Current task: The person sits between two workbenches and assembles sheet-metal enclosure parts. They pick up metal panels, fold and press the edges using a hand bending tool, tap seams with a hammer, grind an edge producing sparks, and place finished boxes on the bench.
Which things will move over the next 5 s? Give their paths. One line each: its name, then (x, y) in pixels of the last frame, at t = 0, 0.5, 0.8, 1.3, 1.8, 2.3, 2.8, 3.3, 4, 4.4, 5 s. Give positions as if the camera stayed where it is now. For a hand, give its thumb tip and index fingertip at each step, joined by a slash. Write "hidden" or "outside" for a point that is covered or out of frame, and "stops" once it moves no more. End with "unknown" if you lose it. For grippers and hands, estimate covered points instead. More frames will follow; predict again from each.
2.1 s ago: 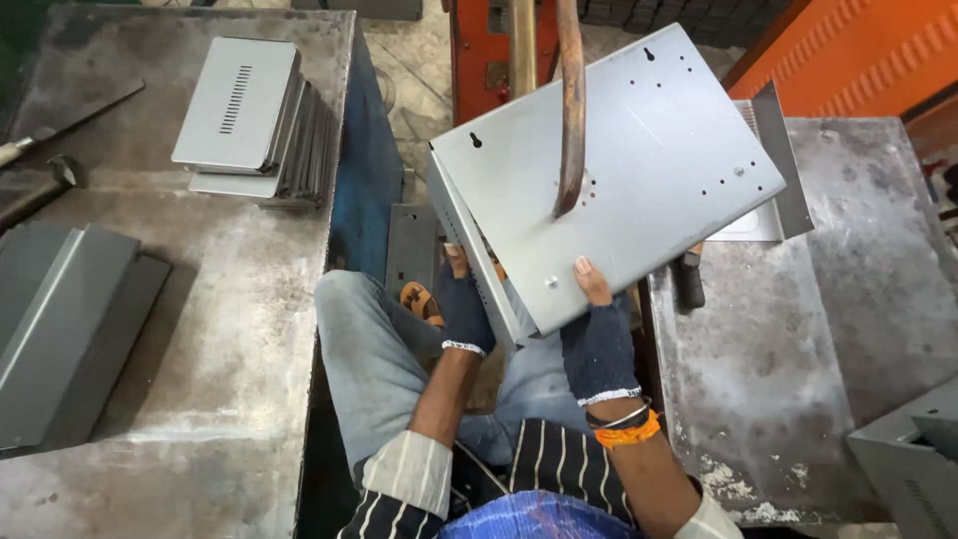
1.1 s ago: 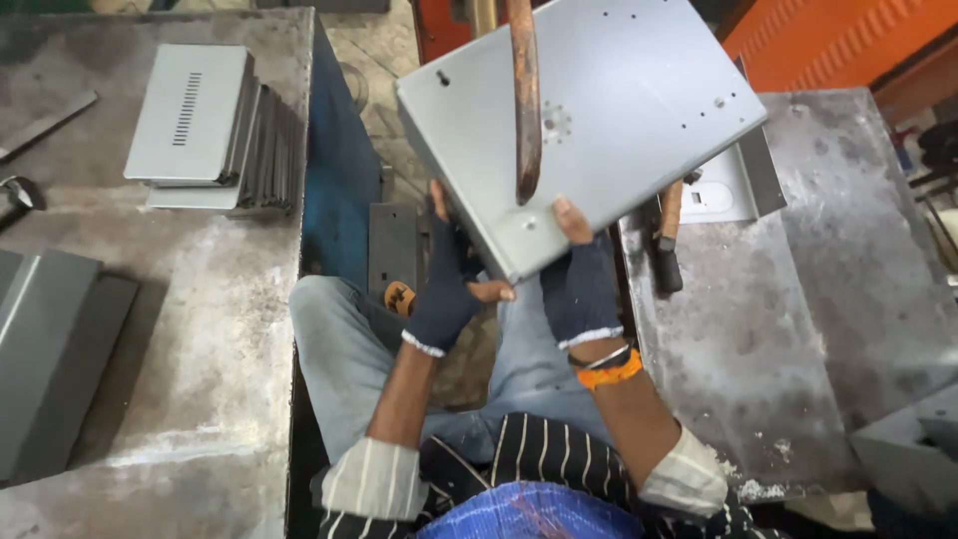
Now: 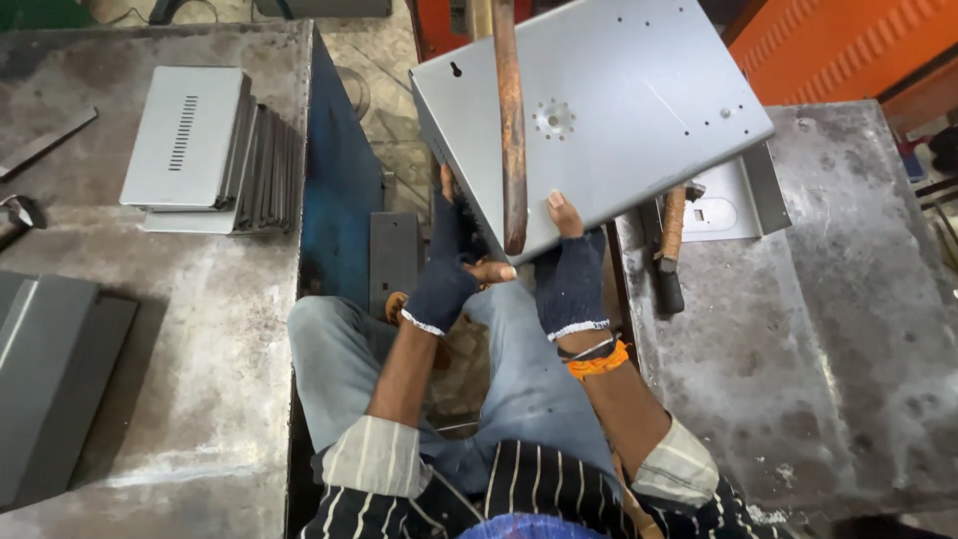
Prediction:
grey sheet-metal enclosure box: (587, 120) (595, 135) (567, 172) (561, 172) (584, 136) (585, 126) (588, 106) (575, 119) (526, 134) (506, 139) (471, 137)
left hand: (515, 276)/(442, 165) (512, 286)/(461, 196) (414, 228)/(386, 188) (446, 271)/(454, 225) (475, 232)/(494, 211) (472, 232)/(489, 219) (484, 236)/(490, 199) (496, 258)/(495, 226) (429, 259)/(428, 228) (400, 264)/(404, 245) (345, 248)/(370, 246)
right hand: (557, 207)/(548, 194) (563, 230)/(563, 215) (594, 264)/(592, 235) (649, 215)/(637, 208) (672, 194)/(652, 185) (672, 190)/(641, 180) (679, 155)/(645, 154) (676, 143)/(641, 142) (619, 186)/(605, 181) (591, 191)/(559, 177) (551, 196)/(537, 190)

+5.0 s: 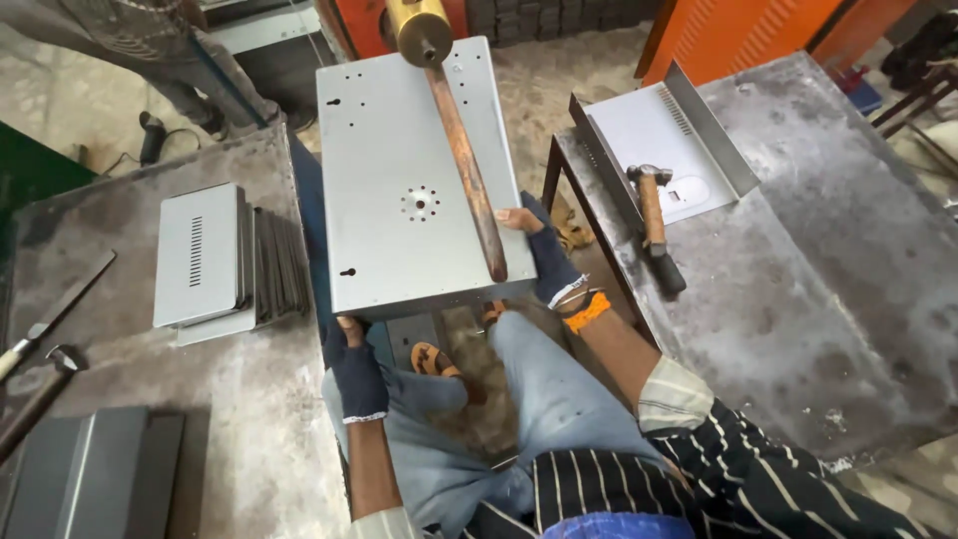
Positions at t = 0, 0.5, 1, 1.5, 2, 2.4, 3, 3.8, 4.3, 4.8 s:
grey sheet-metal enclosure box: (422, 183) (429, 233) (420, 234) (430, 235) (425, 234) (426, 241) (426, 241) (424, 232) (523, 215) (500, 289)
ball-peen hammer with light wooden handle: (651, 207) (651, 207) (641, 205) (661, 294) (366, 515) (329, 506) (436, 455) (636, 232) (630, 261) (630, 261)
left hand: (329, 313)/(354, 305) (331, 313)/(363, 294) (325, 313)/(354, 298) (329, 308)/(361, 299) (362, 334)/(373, 335) (346, 339)/(367, 338) (321, 327)/(364, 322) (320, 316)/(353, 305) (411, 256)/(423, 249) (440, 250)/(396, 234)
right hand: (510, 217)/(497, 214) (565, 212)/(551, 232) (635, 226)/(658, 216) (653, 289)/(642, 279) (440, 459)/(409, 406) (420, 430)/(394, 379) (487, 419)/(490, 377) (606, 216)/(617, 213) (601, 255)/(584, 249) (533, 210)/(533, 173)

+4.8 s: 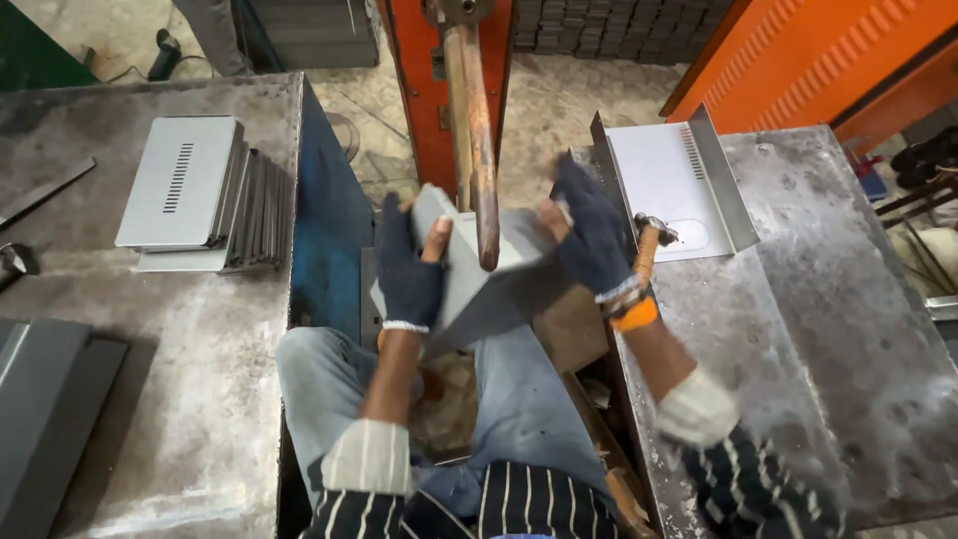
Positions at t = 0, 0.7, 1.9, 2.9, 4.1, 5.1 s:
grey sheet-metal enclosure box: (494, 273) (602, 190) (602, 196) (583, 180) (451, 341) (527, 318)
left hand: (443, 221)/(401, 197) (481, 261)/(458, 191) (480, 263)/(459, 205) (435, 213)/(441, 189) (360, 299)/(403, 281) unknown
right hand: (544, 200)/(551, 164) (517, 169)/(549, 202) (516, 181)/(552, 205) (495, 156)/(524, 185) (559, 288)/(565, 274) (631, 237)/(633, 231)

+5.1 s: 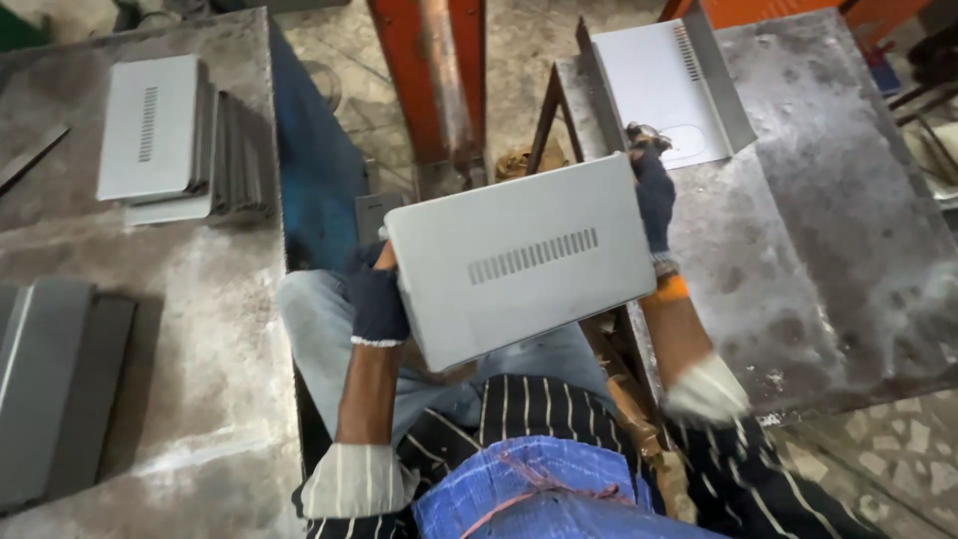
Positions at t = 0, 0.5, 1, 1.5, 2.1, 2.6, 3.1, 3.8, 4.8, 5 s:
grey sheet-metal enclosure box: (521, 258) hidden hidden hidden hidden hidden (511, 229) (375, 259) (322, 142) (322, 142)
ball-peen hammer with light wooden handle: (644, 150) (664, 151) (694, 302) (693, 323) (609, 365) (539, 429) (586, 360) (640, 152) (643, 159) (643, 159)
right hand: (622, 165)/(625, 160) (647, 154)/(654, 154) (623, 319)/(630, 281) (620, 315)/(654, 269) (578, 341)/(588, 314) (500, 385)/(522, 349) (553, 340)/(575, 308) (616, 166)/(629, 145) (477, 196)/(489, 128) (473, 193)/(486, 129)

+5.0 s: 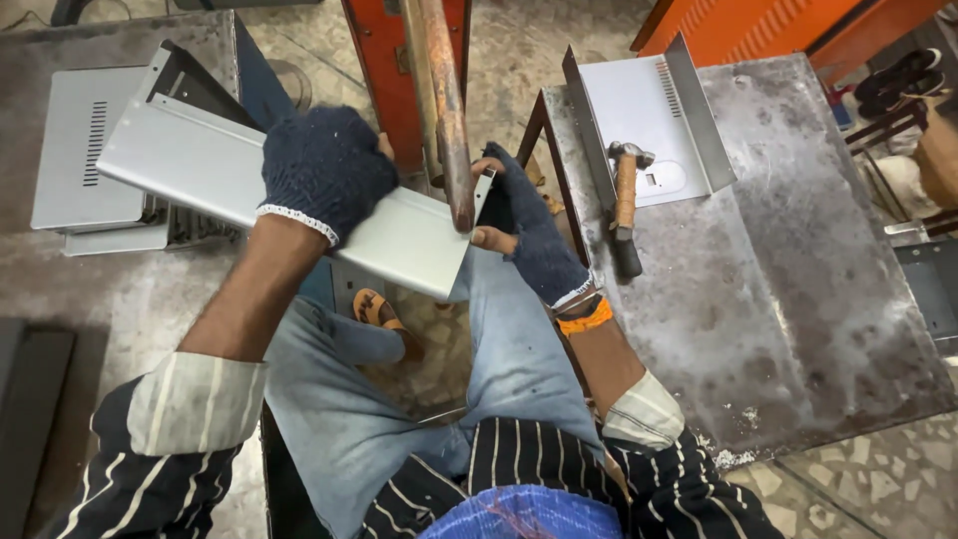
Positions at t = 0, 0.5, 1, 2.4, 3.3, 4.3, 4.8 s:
grey sheet-metal enclosure box: (296, 183) (301, 196) (297, 202) (327, 179) (349, 307) (851, 224) (830, 252)
long flat file with black handle: (626, 256) (626, 256) (626, 256) (626, 256) (626, 256) (626, 256) (635, 210)
left hand: (389, 161)/(364, 168) (391, 158)/(363, 171) (386, 167)/(362, 174) (411, 147)/(389, 152) (444, 258)/(416, 281) (708, 324)/(700, 277) (620, 272)/(618, 269)
right hand: (465, 241)/(479, 169) (470, 241)/(478, 170) (466, 248)/(477, 175) (494, 194)/(486, 162) (550, 339)/(550, 228) (816, 202)/(830, 207) (631, 226)/(645, 204)

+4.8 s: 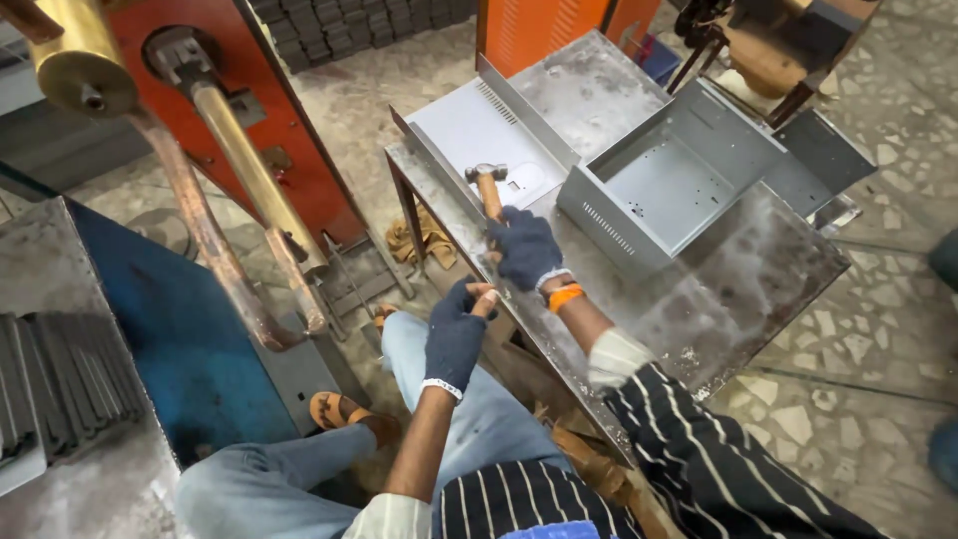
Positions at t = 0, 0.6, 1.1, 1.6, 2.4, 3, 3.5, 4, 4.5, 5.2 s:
long flat file with black handle: (498, 228) (483, 180) (298, 352) (331, 392) (357, 404) (350, 393) (363, 412) (351, 356) (274, 425) (324, 368)
left hand: (492, 294)/(491, 291) (347, 332)/(353, 328) (214, 265)/(230, 238) (241, 254)/(267, 230) (264, 295)/(289, 267) (258, 278)/(283, 250) (257, 311)/(286, 284) (246, 321)/(274, 322) (147, 442)/(153, 423) (213, 420)/(231, 421)
right hand: (495, 245)/(498, 221) (507, 237)/(515, 230) (401, 474)/(396, 405) (331, 425)/(320, 439) (378, 452)/(369, 476) (363, 432)/(366, 457) (378, 451)/(376, 472) (459, 386)/(432, 349) (380, 415)/(350, 396) (425, 298)/(414, 284)

